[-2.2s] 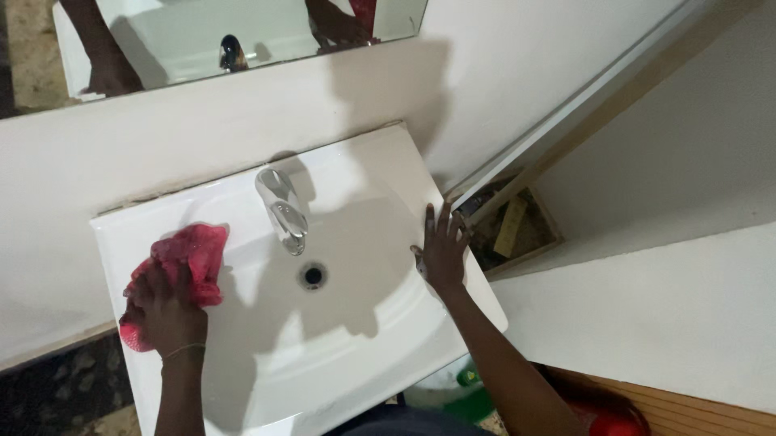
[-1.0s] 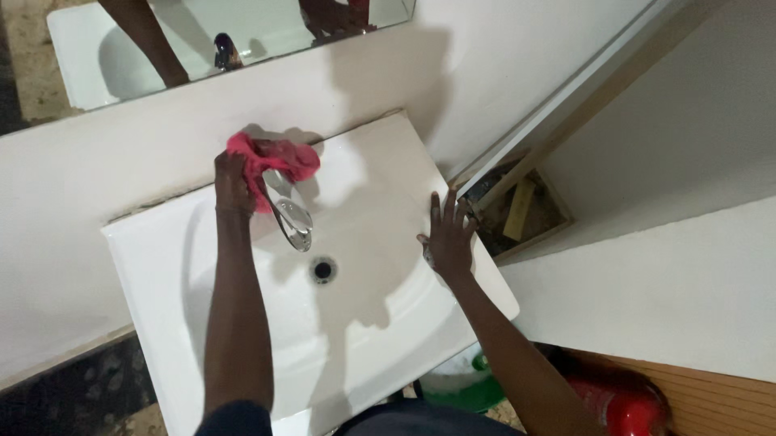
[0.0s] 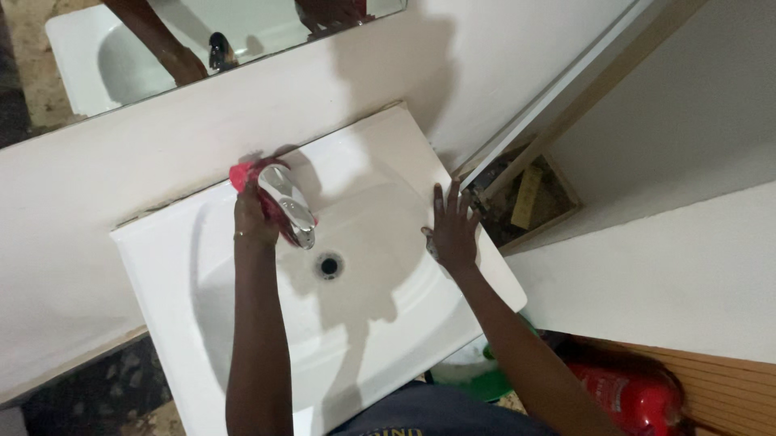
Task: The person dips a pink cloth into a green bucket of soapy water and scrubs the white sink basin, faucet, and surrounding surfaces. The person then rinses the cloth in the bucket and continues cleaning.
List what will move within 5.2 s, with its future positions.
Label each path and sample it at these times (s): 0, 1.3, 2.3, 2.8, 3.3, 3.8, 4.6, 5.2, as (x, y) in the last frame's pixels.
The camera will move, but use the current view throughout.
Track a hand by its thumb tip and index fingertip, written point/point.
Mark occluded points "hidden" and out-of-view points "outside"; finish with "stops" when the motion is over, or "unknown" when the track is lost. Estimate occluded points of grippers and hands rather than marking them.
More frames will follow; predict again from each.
pink cloth: (255, 188) (263, 163) (247, 175) (251, 183) (250, 182) (238, 177) (239, 176) (241, 162)
left hand: (246, 177)/(260, 169) (268, 151)/(260, 151) (264, 160)/(250, 156) (267, 168)/(259, 163) (266, 168)/(257, 163) (252, 163)/(246, 157) (244, 182)/(223, 151) (228, 149)/(240, 150)
right hand: (423, 229)/(440, 184) (424, 220)/(442, 182) outside outside outside outside (412, 217)/(418, 192) (409, 213)/(416, 190)

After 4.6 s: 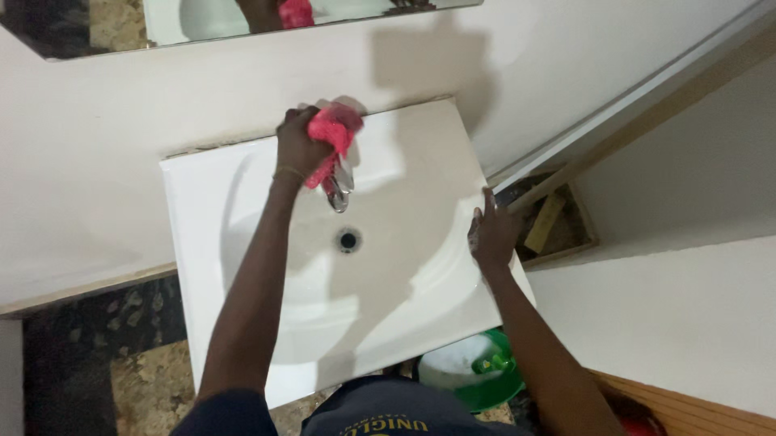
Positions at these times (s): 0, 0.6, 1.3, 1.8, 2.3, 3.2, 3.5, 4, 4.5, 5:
pink cloth: (331, 137) (317, 128) (305, 150) (309, 160) (318, 118) (342, 139) (336, 133) (320, 106) (295, 152) (334, 127)
left hand: (335, 143)/(323, 111) (309, 113)/(318, 117) (311, 155)/(308, 142) (314, 155)/(312, 143) (304, 122)/(312, 116) (353, 165)/(354, 156) (346, 139)/(338, 132) (307, 109)/(313, 105) (310, 165)/(298, 153) (360, 123)/(334, 112)
right hand: (476, 211)/(488, 189) (474, 207)/(487, 186) (459, 207)/(484, 183) stops

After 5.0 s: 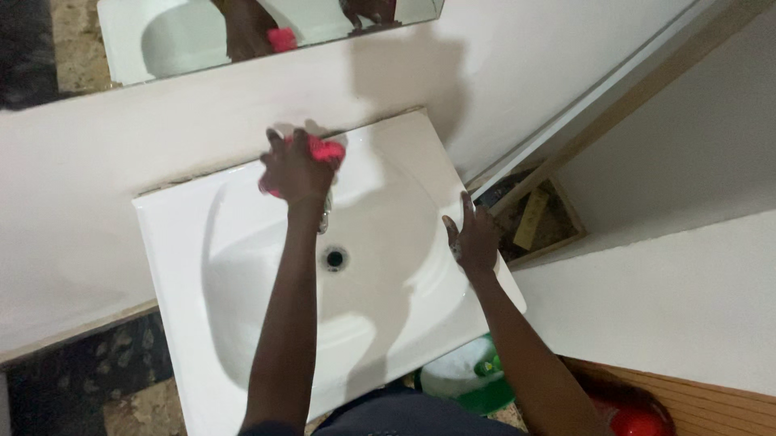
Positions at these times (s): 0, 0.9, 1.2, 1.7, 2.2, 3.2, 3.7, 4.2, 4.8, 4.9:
pink cloth: (309, 157) (309, 167) (294, 161) (335, 198) (270, 177) (315, 191) (320, 197) (316, 199) (300, 203) (294, 197)
left hand: (334, 151)/(307, 143) (323, 167)/(310, 143) (316, 149)/(310, 136) (339, 201)/(329, 187) (291, 169)/(259, 179) (296, 166)/(299, 161) (301, 176)/(303, 168) (304, 190)/(304, 175) (300, 200)/(286, 185) (297, 195)/(269, 187)

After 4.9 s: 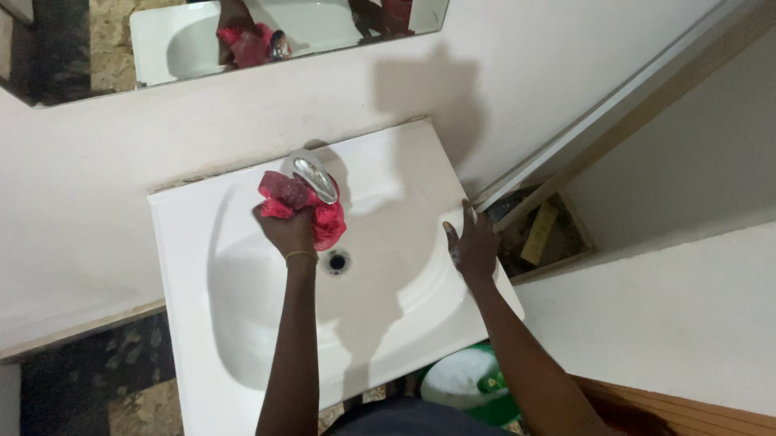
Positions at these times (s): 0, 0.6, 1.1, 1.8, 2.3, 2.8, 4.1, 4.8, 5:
pink cloth: (306, 206) (343, 222) (341, 194) (338, 205) (334, 204) (336, 199) (337, 196) (335, 204) (336, 212)
left hand: (309, 204)/(282, 196) (314, 192)/(313, 203) (314, 179)/(314, 172) (324, 187)/(312, 181) (323, 189)/(307, 185) (327, 186)/(307, 181) (327, 182)/(306, 179) (321, 185)/(300, 187) (318, 185)/(300, 186)
right hand: (445, 224)/(467, 199) (445, 223)/(467, 198) (446, 222)/(468, 198) (444, 224)/(467, 199) (443, 223)/(466, 199) (444, 221)/(467, 198) (440, 223)/(463, 198) (432, 226)/(459, 197) (429, 228)/(455, 195)

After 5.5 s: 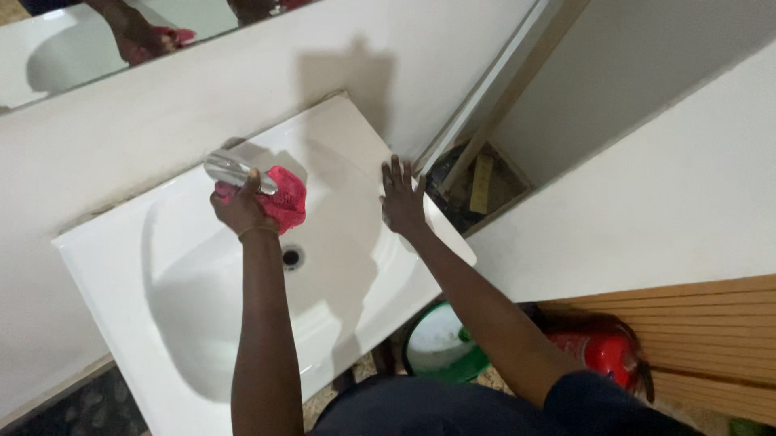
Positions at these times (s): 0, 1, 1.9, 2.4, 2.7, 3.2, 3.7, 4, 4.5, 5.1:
pink cloth: (274, 199) (282, 212) (283, 202) (219, 188) (229, 171) (226, 187) (223, 180) (223, 190) (233, 209) (280, 239)
chrome faucet lever handle: (239, 172) (244, 172) (247, 169) hidden hidden hidden hidden hidden (217, 187) (217, 187)
left hand: (256, 173)/(234, 175) (261, 172)/(239, 181) (260, 176)/(248, 175) (168, 182)/(175, 178) (269, 167)/(245, 142) (267, 170)/(254, 149) (238, 193)/(221, 158) (257, 195)/(196, 192) (265, 196)/(225, 199) (225, 226)/(253, 203)
right hand: (381, 198)/(387, 164) (357, 213)/(351, 168) (380, 216)/(367, 177) (378, 215)/(363, 176) (379, 217)/(364, 179) stops

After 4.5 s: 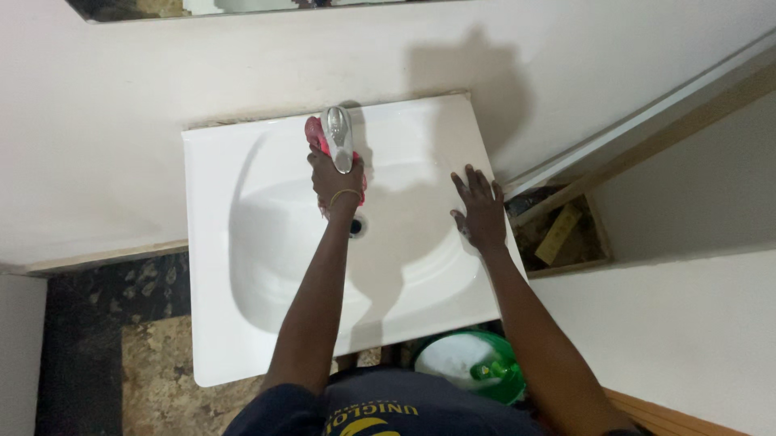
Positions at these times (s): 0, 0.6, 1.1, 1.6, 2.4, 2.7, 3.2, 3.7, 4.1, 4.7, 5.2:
pink cloth: (329, 161) (363, 202) (359, 194) (348, 195) (340, 182) (341, 168) (351, 200) (351, 195) (342, 226) (351, 282) (331, 182)
left hand: (361, 158)/(325, 149) (321, 174)/(349, 161) (338, 168)/(356, 156) (343, 165)/(346, 163) (351, 159)/(319, 149) (350, 161)/(326, 148) (348, 171)/(337, 163) (340, 166)/(336, 161) (323, 197)/(331, 195) (358, 285)/(347, 266) (322, 170)/(334, 151)

